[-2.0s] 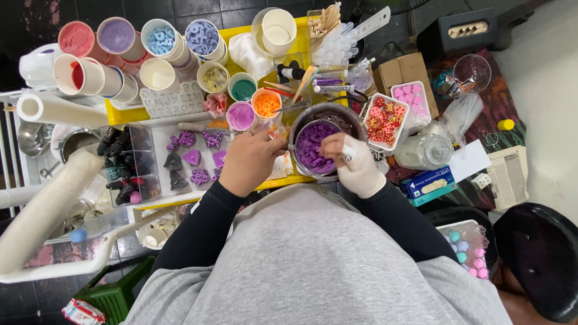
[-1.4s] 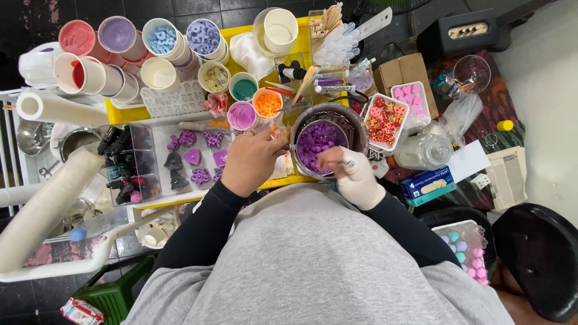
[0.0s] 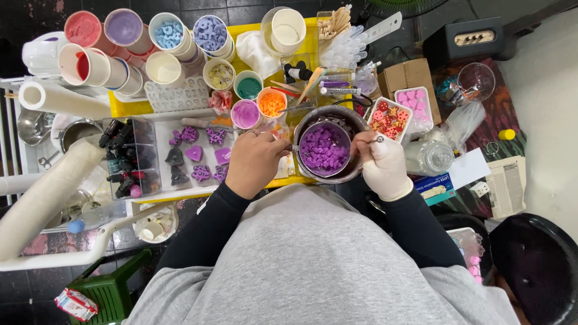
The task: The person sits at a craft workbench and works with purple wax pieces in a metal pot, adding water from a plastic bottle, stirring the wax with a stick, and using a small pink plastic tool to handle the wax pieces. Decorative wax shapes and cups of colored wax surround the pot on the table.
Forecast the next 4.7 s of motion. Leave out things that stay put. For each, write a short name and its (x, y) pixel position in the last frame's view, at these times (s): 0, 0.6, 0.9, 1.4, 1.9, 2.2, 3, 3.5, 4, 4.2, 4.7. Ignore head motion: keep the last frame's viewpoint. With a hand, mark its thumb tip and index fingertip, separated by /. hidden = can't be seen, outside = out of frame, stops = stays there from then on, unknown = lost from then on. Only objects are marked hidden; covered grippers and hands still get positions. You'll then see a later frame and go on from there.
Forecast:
thin metal stirring rod: (363, 144) (348, 145) (354, 149) (347, 146) (334, 166) (355, 150) (336, 154) (333, 150) (350, 161) (331, 170) (360, 151)
right hand: (358, 141)/(357, 146) (345, 142)/(338, 141) (345, 154)/(343, 148) (340, 143)/(337, 140) (327, 163)/(326, 165) (345, 148)/(345, 148) (335, 154)/(327, 153) (334, 151)/(329, 152) (349, 159)/(350, 163) (326, 170)/(327, 172) (357, 144)/(357, 150)

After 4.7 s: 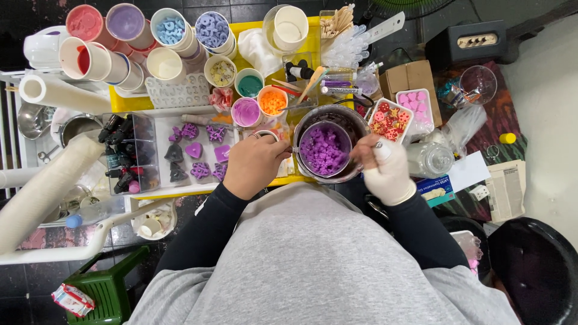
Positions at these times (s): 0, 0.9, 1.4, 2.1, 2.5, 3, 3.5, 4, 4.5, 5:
thin metal stirring rod: (362, 152) (344, 165) (356, 155) (346, 152) (348, 166) (356, 156) (341, 163) (348, 164) (352, 148) (333, 164)
right hand: (359, 145)/(359, 151) (341, 162)/(341, 167) (355, 153)/(352, 153) (347, 149)/(341, 150) (345, 161)/(344, 169) (360, 152)/(353, 151) (338, 160)/(335, 162) (344, 163)/(345, 169) (356, 147)/(349, 149) (329, 164)/(326, 166)

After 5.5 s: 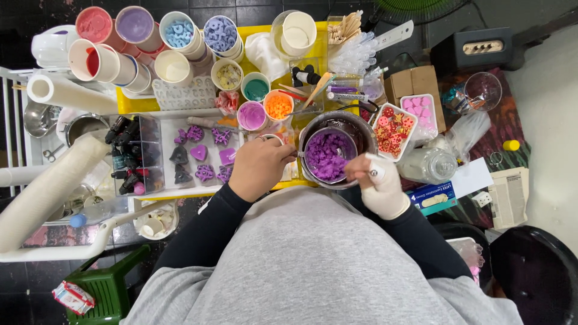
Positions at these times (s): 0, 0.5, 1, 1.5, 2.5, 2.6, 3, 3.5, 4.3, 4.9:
thin metal stirring rod: (357, 172) (358, 165) (353, 169) (345, 175) (341, 172) (340, 166) (355, 168) (351, 163) (351, 151) (339, 178)
right hand: (352, 169)/(352, 175) (355, 160)/(355, 163) (355, 166)/(345, 166) (338, 175)/(342, 178) (337, 169)/(334, 173) (334, 163)/(333, 166) (353, 163)/(351, 170) (346, 158)/(348, 159) (350, 148)/(344, 151) (332, 178)/(333, 179)

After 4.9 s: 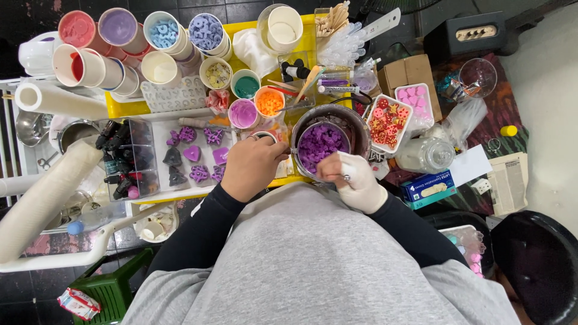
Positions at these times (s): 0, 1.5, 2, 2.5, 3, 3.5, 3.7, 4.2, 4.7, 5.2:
thin metal stirring rod: (333, 173) (367, 150) (331, 159) (355, 159) (346, 147) (334, 164) (344, 147) (332, 165) (351, 157) (355, 147)
right hand: (326, 174)/(327, 175) (366, 141)/(362, 150) (324, 159)/(323, 162) (354, 155)/(350, 164) (350, 144)/(342, 145) (330, 160)/(327, 166) (349, 149)/(338, 145) (325, 162)/(324, 165) (350, 152)/(347, 160) (348, 142)/(347, 147)

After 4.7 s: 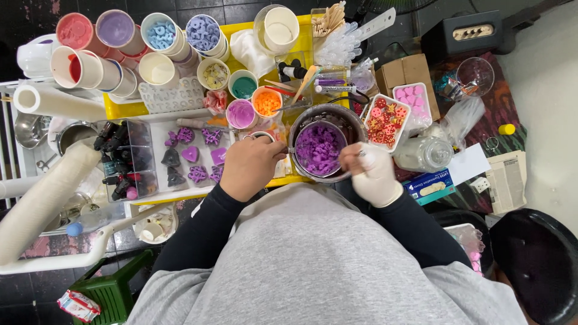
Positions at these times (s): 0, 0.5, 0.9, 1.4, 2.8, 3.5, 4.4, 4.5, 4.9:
thin metal stirring rod: (350, 157) (354, 146) (345, 163) (346, 160) (364, 150) (371, 145) (362, 155) (372, 151) (361, 171)
right hand: (349, 151)/(346, 160) (346, 142)/(346, 147) (338, 168)/(334, 169) (341, 156)/(340, 162) (359, 142)/(354, 149) (365, 140)/(360, 145) (359, 151)/(357, 157) (362, 152)/(358, 160) (351, 175)/(349, 178)

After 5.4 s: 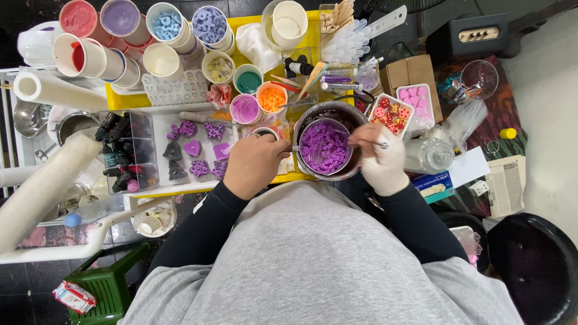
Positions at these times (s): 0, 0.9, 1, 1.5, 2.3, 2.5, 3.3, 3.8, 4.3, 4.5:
thin metal stirring rod: (363, 142) (357, 155) (372, 143) (373, 144) (335, 167) (354, 171) (339, 147) (363, 149) (340, 159) (366, 152)
right hand: (358, 136)/(356, 139) (351, 154)/(347, 160) (364, 142)/(358, 149) (367, 142)/(362, 147) (329, 170)/(327, 170) (345, 176)/(343, 176) (341, 143)/(334, 145) (369, 152)/(358, 149) (343, 159)/(334, 161) (356, 156)/(351, 154)

